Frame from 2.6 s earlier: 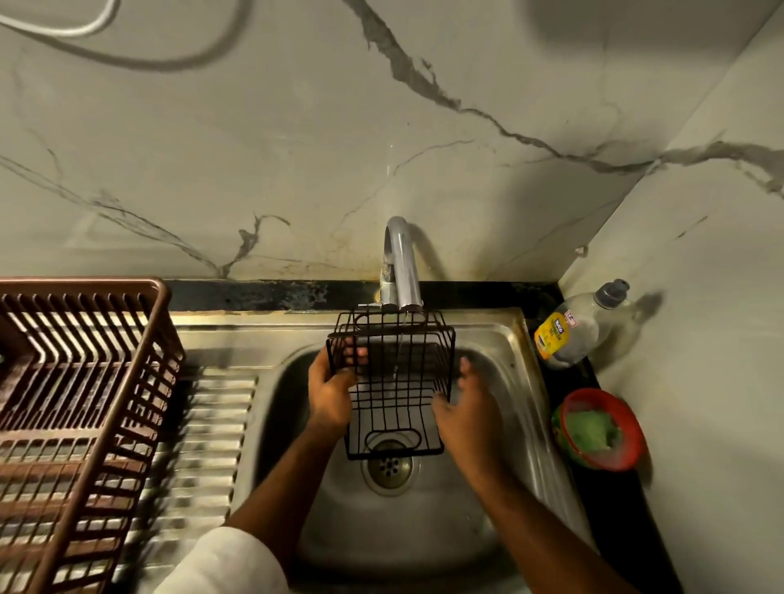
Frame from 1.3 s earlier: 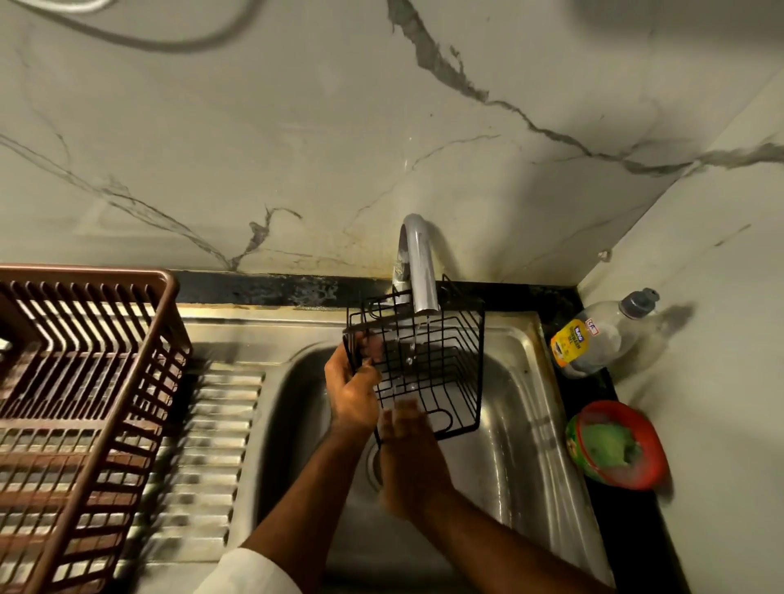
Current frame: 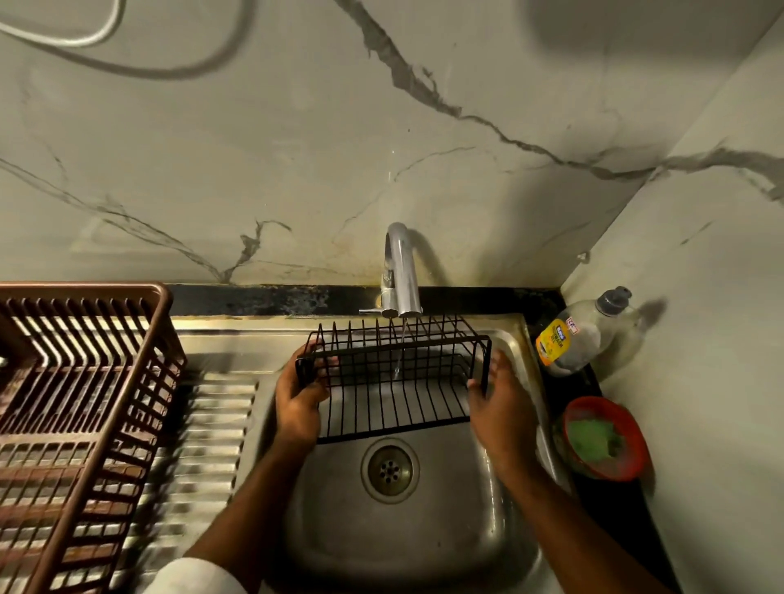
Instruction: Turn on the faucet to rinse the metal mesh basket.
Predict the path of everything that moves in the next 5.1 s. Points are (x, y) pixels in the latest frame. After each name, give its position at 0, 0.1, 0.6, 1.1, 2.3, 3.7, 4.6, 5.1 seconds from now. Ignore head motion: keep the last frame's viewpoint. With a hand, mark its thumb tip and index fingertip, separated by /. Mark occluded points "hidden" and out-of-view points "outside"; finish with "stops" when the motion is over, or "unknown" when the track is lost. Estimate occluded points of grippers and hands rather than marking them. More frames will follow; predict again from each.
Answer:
black wire mesh basket: (394, 377) (398, 374) (439, 364) (411, 365) (432, 398) (387, 394) stops
left hand: (323, 387)/(318, 348) (325, 391)/(330, 346) (361, 381)/(367, 344) (341, 385)/(346, 351) (343, 366)/(372, 370) (305, 354)/(331, 360) (304, 366)/(323, 367) (306, 362)/(325, 363)
right hand: (472, 378)/(491, 352) (457, 399)/(484, 362) (374, 443)/(399, 376) (460, 429)/(444, 369) (389, 401)/(374, 419) (415, 352)/(396, 355) (389, 380)/(393, 354) (408, 371)/(427, 345)

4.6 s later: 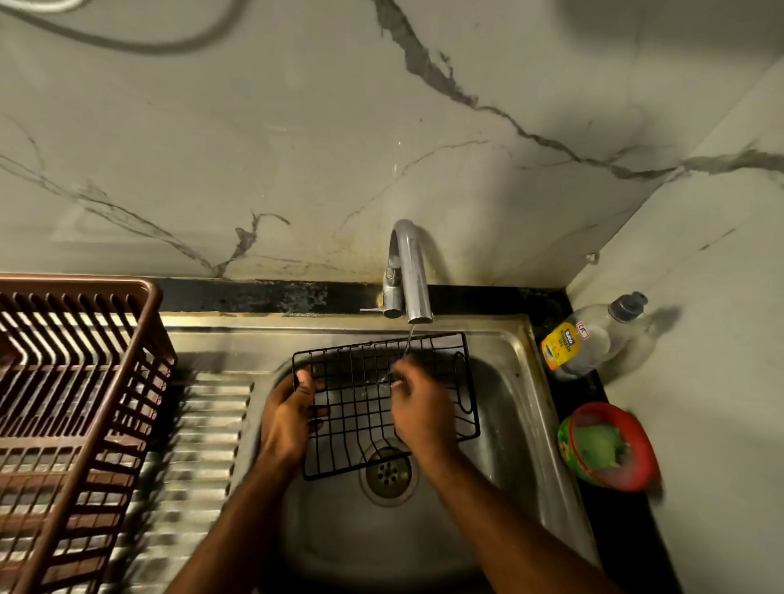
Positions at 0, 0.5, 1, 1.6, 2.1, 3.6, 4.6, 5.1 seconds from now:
black wire mesh basket: (385, 403) (386, 398) (407, 402) (423, 446) (411, 445) (428, 450) (399, 462) (397, 460)
left hand: (302, 369)/(322, 369) (304, 364)/(324, 365) (360, 371)/(348, 346) (414, 405)/(427, 373) (432, 351)/(448, 399) (397, 378)/(387, 367) (354, 401)/(362, 397) (354, 412)/(353, 395)
right hand: (390, 383)/(395, 356) (410, 374)/(430, 347) (416, 377)/(412, 360) (459, 398)/(417, 391) (447, 394)/(426, 394) (381, 496)/(378, 491) (336, 521)/(352, 500) (331, 514)/(354, 494)

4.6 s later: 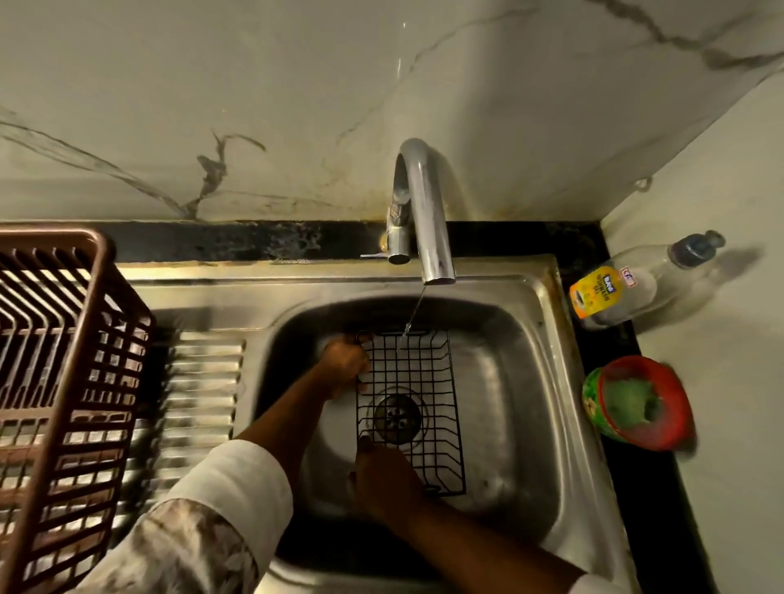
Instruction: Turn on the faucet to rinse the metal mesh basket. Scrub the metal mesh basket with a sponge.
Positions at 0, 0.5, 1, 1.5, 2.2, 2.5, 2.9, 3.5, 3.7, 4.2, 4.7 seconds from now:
green sponge: (630, 400) (630, 400) (630, 400) (630, 400) (630, 400) (630, 400) (630, 400) (610, 393) (613, 399) (619, 397) (615, 387)
chrome faucet lever handle: (376, 256) (376, 256) (376, 256) (377, 254) (396, 255) stops
left hand: (359, 353)/(368, 348) (359, 364)/(358, 345) (361, 307)/(360, 300) (369, 254)/(379, 262) (411, 280)/(421, 276) (430, 290)/(428, 263) (528, 342)/(544, 345) (537, 401)/(548, 403) (491, 414)/(503, 417) (433, 437)/(448, 447) (535, 415)/(543, 420)
right hand: (346, 474)/(361, 451) (340, 469)/(363, 445) (409, 336)/(412, 326) (418, 304)/(415, 305) (429, 332)/(424, 335) (452, 324)/(447, 332) (568, 374)/(566, 366) (623, 412)/(626, 372) (617, 404)/(631, 383) (616, 406)/(633, 390) (607, 395)/(628, 380)

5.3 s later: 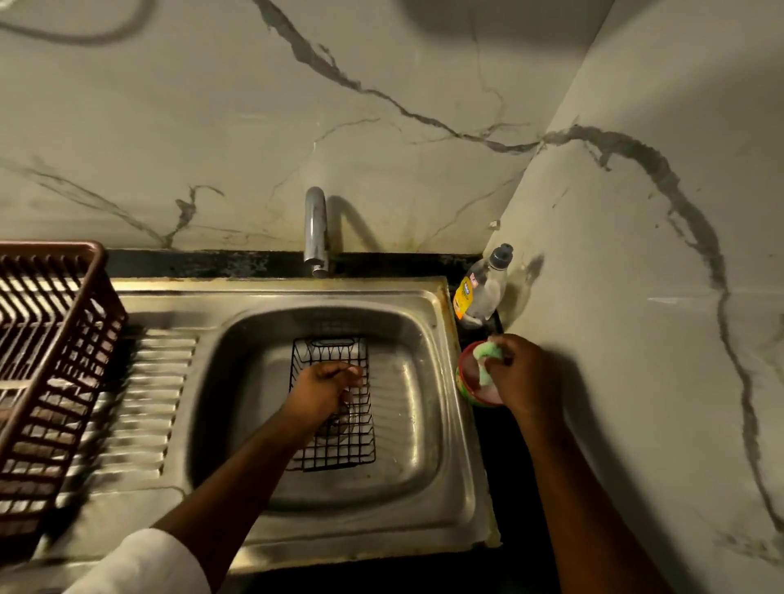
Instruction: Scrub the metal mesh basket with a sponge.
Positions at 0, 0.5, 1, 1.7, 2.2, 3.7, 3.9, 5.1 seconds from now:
black wire mesh basket: (332, 404) (332, 404) (335, 409) (323, 402) (317, 384) (307, 368) (313, 368) (319, 376)
green sponge: (488, 359) (386, 370) (401, 364) (375, 329) (329, 389) (338, 377) (364, 386) (339, 314)
left hand: (354, 368)/(361, 376) (306, 390)/(312, 396) (384, 403)/(373, 395) (309, 378)/(329, 393) (285, 340)/(307, 358) (249, 335)/(262, 325) (253, 335)/(266, 325) (265, 336)/(282, 329)
right hand: (487, 361)/(491, 341) (415, 356)/(390, 355) (395, 361)/(399, 342) (367, 334)/(374, 308) (331, 406)/(312, 366) (349, 394)/(319, 358) (375, 394)/(354, 352) (328, 322)/(337, 292)

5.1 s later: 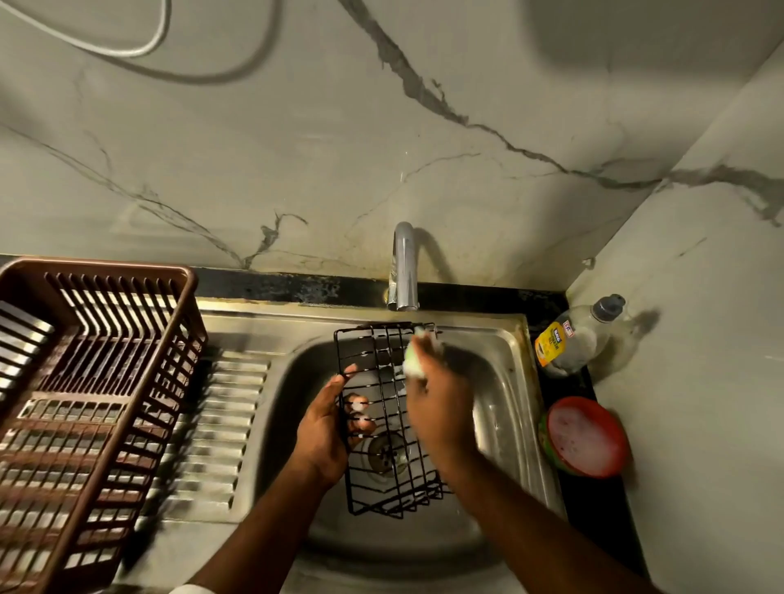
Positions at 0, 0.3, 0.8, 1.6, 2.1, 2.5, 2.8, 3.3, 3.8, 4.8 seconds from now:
black wire mesh basket: (392, 419) (390, 418) (384, 425) (377, 426) (381, 429) (391, 416) (391, 431) (409, 426) (401, 421) (391, 409)
green sponge: (418, 355) (430, 345) (464, 340) (407, 357) (389, 500) (389, 441) (406, 452) (421, 373) (409, 373) (396, 394)
left hand: (344, 376)/(360, 368) (339, 375)/(356, 368) (343, 386)/(363, 389) (372, 376)/(393, 384) (367, 373)/(385, 384) (369, 360)/(386, 364) (363, 367)/(381, 367) (374, 382)/(410, 383) (395, 389)/(414, 375) (371, 367)/(391, 366)
right hand: (412, 368)/(422, 336) (435, 357)/(445, 317) (473, 357)/(467, 325) (403, 383)/(401, 349) (400, 516)/(375, 487) (392, 509)/(371, 465) (401, 497)/(394, 442) (406, 392)/(411, 349) (422, 394)/(400, 354) (398, 441)/(381, 407)

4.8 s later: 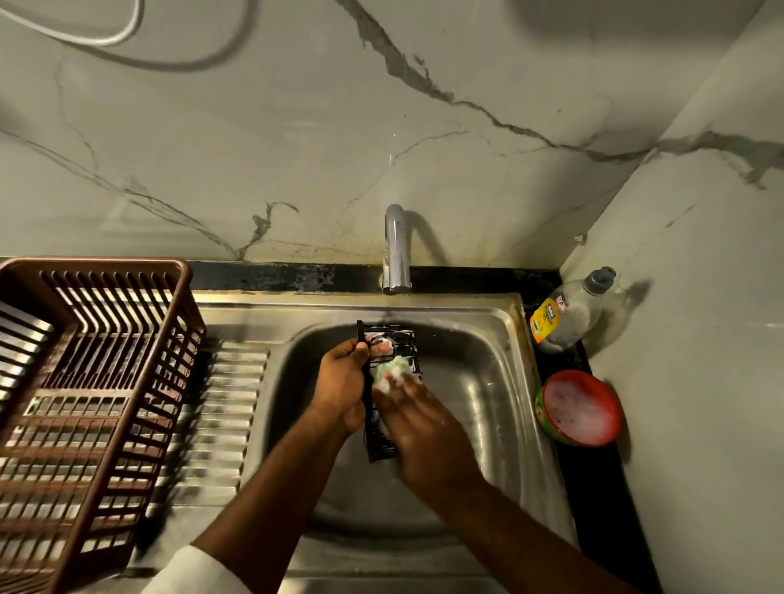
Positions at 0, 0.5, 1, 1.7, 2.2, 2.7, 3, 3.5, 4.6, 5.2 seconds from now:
black wire mesh basket: (390, 389) (389, 421) (381, 390) (399, 393) (403, 398) (395, 407) (397, 391) (401, 406) (374, 405) (375, 395)
green sponge: (393, 374) (401, 415) (398, 385) (445, 326) (397, 318) (406, 371) (394, 410) (432, 428) (393, 469) (398, 452)
left hand: (368, 350)/(388, 348) (360, 360)/(377, 354) (349, 336)/(377, 355) (378, 369)/(393, 389) (378, 363)/(400, 378) (371, 369)/(392, 384) (368, 357)/(391, 375) (364, 353)/(393, 382) (327, 383)/(335, 379) (323, 378)/(337, 369)
right hand: (397, 419)/(379, 387) (404, 429)/(401, 382) (392, 388)/(397, 352) (438, 335)/(458, 311) (408, 342)/(399, 320) (426, 386)/(411, 366) (401, 436)/(386, 431) (455, 438)/(444, 410) (408, 481)/(387, 465) (412, 468)/(396, 447)

